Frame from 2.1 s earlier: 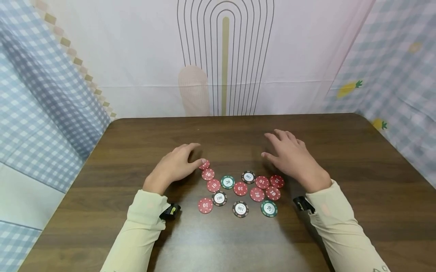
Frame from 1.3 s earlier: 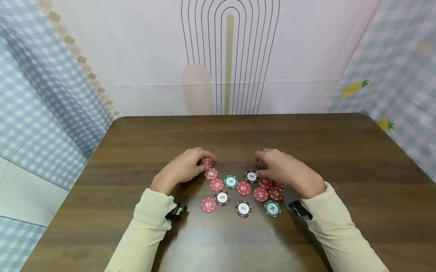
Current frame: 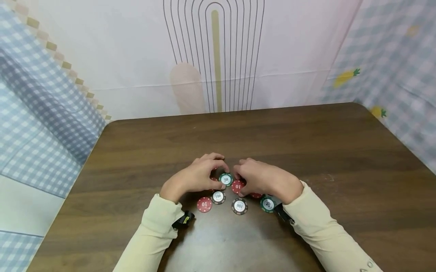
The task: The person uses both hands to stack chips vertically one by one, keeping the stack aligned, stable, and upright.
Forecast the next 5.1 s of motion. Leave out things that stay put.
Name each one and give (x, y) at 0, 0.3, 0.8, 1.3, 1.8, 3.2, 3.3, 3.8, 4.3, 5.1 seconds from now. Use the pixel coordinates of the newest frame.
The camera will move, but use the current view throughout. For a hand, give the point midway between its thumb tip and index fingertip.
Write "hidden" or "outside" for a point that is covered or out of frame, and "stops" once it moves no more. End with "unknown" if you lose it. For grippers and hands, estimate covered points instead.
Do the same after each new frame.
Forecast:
red 10 poker chip: (238, 187) (237, 186) (238, 185) (232, 178) (227, 178) (226, 180) stops
right hand: (240, 189) (238, 188) (239, 188) (234, 179) (229, 178) (232, 177) (234, 176) (245, 170) (247, 175) (246, 174)

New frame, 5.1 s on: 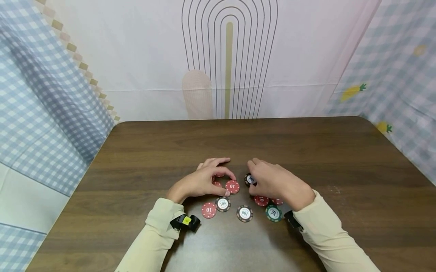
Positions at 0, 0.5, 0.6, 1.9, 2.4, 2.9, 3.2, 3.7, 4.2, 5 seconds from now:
black 100 poker chip: (250, 180) (239, 180) (238, 181) (232, 186) stops
red 10 poker chip: (266, 188) (266, 188) (266, 188) (266, 188) (266, 188) (264, 185) (264, 186) (263, 186) (263, 178) (257, 169)
right hand: (252, 180) (240, 183) (238, 183) (236, 180) (259, 174) (265, 187) (264, 186) (262, 186) (264, 176) (260, 175)

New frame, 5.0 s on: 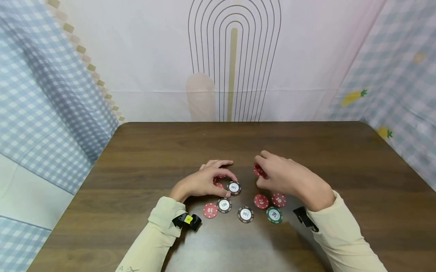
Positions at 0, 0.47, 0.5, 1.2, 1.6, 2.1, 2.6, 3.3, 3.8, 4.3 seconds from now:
red 10 poker chip: (259, 171) (250, 167) (249, 167) (235, 180) (234, 184) stops
right hand: (262, 176) (250, 169) (249, 168) (238, 181) (237, 185) (236, 186) (237, 183) (271, 170) (282, 185) (282, 188)

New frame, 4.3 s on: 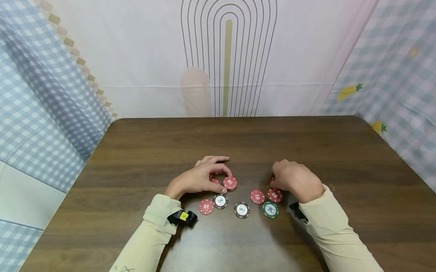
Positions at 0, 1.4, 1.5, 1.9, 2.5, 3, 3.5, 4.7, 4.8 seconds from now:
red 10 poker chip: (273, 180) (272, 174) (272, 174) (267, 172) (250, 172) (243, 176) (233, 178) (230, 181) (230, 181)
right hand: (278, 184) (275, 175) (274, 175) (268, 174) (251, 174) (246, 180) (238, 183) (239, 188) (239, 188)

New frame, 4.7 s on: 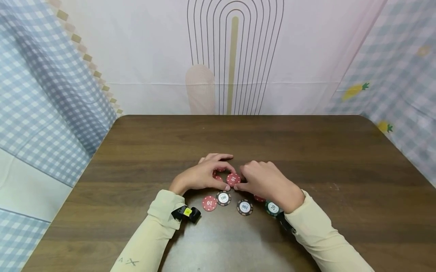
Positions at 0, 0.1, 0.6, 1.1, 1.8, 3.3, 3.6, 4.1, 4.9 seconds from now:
red 10 poker chip: (260, 199) (260, 199) (260, 199) (256, 195) (254, 195) (251, 180) (244, 176) (241, 172) (234, 179)
right hand: (242, 186) (242, 186) (252, 186) (262, 196) (258, 197) (252, 180) (248, 179) (246, 175) (240, 178)

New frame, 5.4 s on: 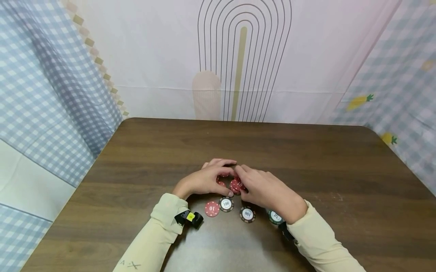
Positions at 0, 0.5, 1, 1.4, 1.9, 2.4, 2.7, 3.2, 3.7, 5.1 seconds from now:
red 10 poker chip: (282, 205) (282, 205) (282, 205) (282, 205) (282, 205) (282, 205) (282, 205) (282, 205) (282, 206) (268, 192)
right hand: (241, 184) (242, 182) (236, 189) (237, 189) (238, 185) (255, 184) (267, 192) (283, 200) (282, 201) (268, 189)

